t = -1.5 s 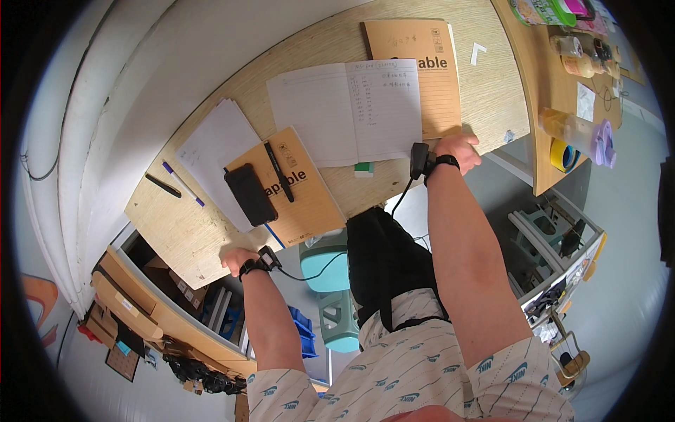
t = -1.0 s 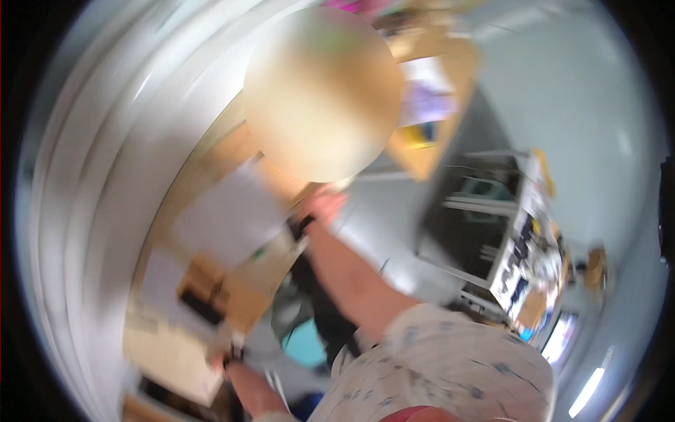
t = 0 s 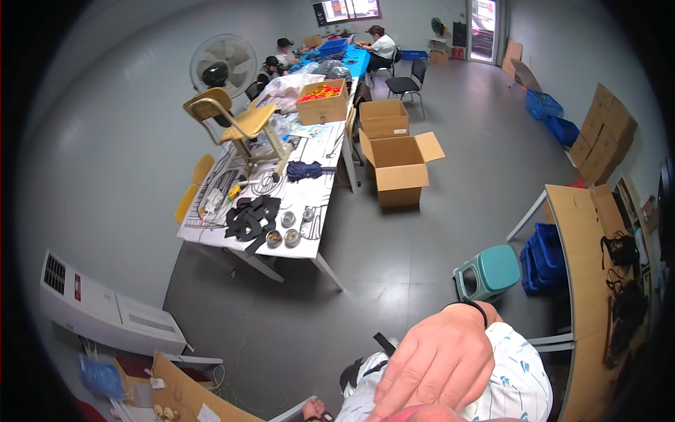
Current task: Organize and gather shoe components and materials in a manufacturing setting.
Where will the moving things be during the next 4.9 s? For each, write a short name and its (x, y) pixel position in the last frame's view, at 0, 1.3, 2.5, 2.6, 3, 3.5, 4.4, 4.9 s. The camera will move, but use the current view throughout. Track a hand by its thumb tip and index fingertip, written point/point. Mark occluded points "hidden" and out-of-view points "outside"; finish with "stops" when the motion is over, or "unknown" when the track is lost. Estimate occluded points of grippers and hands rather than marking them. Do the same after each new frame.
left hand: (310, 399)/(315, 398) (400, 209)/(400, 214) (437, 120)/(438, 124) (433, 118)/(435, 122) (410, 104)/(410, 106) (370, 87)/(367, 91) (337, 92)/(338, 100) (336, 86)/(341, 92)
right hand: (449, 413)/outside (516, 237)/(513, 237) (512, 147)/(512, 150) (506, 138)/(506, 141) (450, 90)/(450, 92) (430, 88)/(429, 91) (366, 75)/(364, 79) (361, 75)/(354, 81)

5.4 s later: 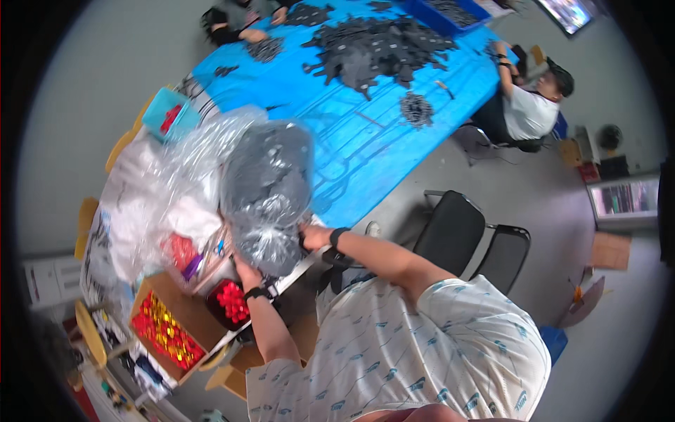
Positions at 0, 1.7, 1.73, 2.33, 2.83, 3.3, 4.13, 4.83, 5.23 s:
left hand: (233, 250)/(240, 243) (342, 264)/(336, 258) (343, 265)/(336, 258) (349, 254)/(342, 247) (357, 252)/(349, 246) (354, 256)/(347, 252) (318, 226)/(323, 217) (372, 190)/(375, 188) (372, 186)/(374, 187)
right hand: (305, 247)/(302, 239) (527, 172)/(563, 169) (530, 172)/(564, 172) (528, 188)/(553, 182) (522, 182)/(552, 169) (499, 191)/(537, 171) (517, 196)/(493, 170) (541, 252)/(533, 233) (464, 224)/(454, 201)

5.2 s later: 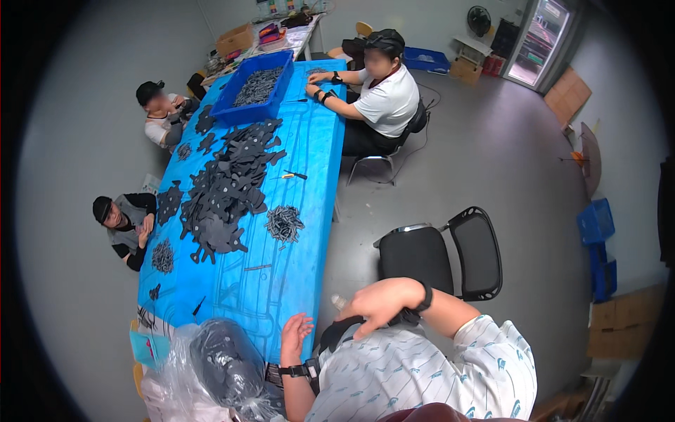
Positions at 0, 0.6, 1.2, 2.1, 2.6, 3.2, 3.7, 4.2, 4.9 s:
thin gray strip: (258, 267) (258, 267) (258, 267) (260, 261) (268, 215) (263, 213) (256, 206) (227, 181) (263, 156)
left hand: (300, 318)/(304, 314) (291, 297)/(295, 296) (295, 289)/(296, 289) (277, 274)/(275, 280) (290, 241)/(292, 240) (282, 231)/(287, 232) (277, 230)/(281, 231) (263, 210)/(275, 211) (288, 197)/(288, 195)
right hand: (357, 335)/(338, 316) (331, 236)/(333, 221) (335, 197)/(333, 190) (363, 195)/(363, 194) (288, 221)/(291, 228) (280, 216)/(285, 220) (280, 211)/(284, 213) (281, 195)/(275, 190) (297, 179)/(297, 187)

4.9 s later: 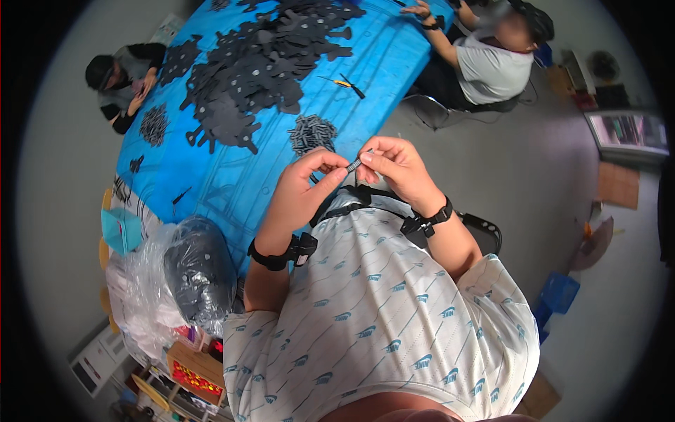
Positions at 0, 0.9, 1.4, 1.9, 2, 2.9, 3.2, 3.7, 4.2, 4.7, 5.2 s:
thin gray strip: (354, 165) (366, 160) (365, 161) (366, 161) (366, 162) (376, 166) (378, 176) (385, 176) (435, 93) (457, 65) (457, 63)
left hand: (344, 172)/(344, 167) (347, 171)/(347, 170) (349, 172)/(347, 171) (345, 173)/(345, 173) (344, 172)/(344, 173) (359, 175)/(360, 174) (364, 181)/(365, 181) (368, 178)/(368, 180) (419, 100)/(420, 104) (446, 69)/(445, 76) (443, 66)/(442, 72)
right hand: (367, 155)/(361, 162) (358, 165)/(356, 168) (358, 164)/(355, 167) (362, 163)/(359, 165) (363, 162)/(360, 164) (368, 169)/(365, 172) (374, 178)/(371, 180) (395, 169)/(398, 166) (445, 97)/(437, 98) (457, 73)/(452, 75) (459, 70)/(456, 72)

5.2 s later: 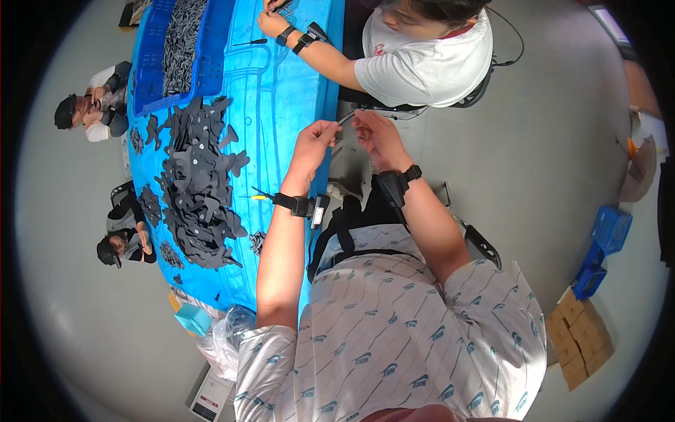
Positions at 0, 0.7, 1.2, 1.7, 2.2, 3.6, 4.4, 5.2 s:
thin gray strip: (347, 117) (345, 116) (346, 117) (344, 126) (353, 122) (372, 126) (375, 123) (381, 124)
left hand: (336, 124)/(341, 130) (322, 120)/(328, 126) (322, 123)/(328, 127) (323, 134)/(327, 137) (323, 128)/(326, 130) (306, 197)/(311, 192) unknown
right hand: (362, 114)/(361, 117) (370, 110)/(368, 112) (372, 110)/(368, 113) (368, 117)/(367, 121) (372, 113)/(367, 114) (380, 131)/(375, 133) (390, 125)/(384, 127) (398, 132)/(395, 133)

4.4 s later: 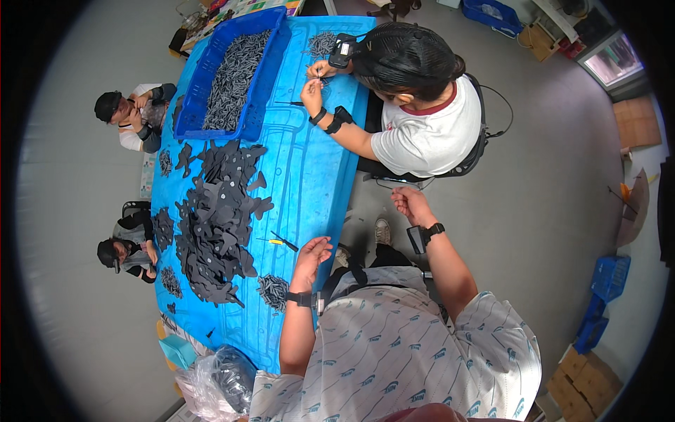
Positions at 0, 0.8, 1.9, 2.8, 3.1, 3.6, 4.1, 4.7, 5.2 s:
right hand: (400, 189)/(395, 191) (405, 197)/(402, 198) (411, 264)/(414, 264) (430, 292)/(428, 292) (425, 286)/(426, 287) (426, 278)/(423, 278) (431, 280)/(430, 281) (348, 306)/(354, 275) outside/(282, 402)

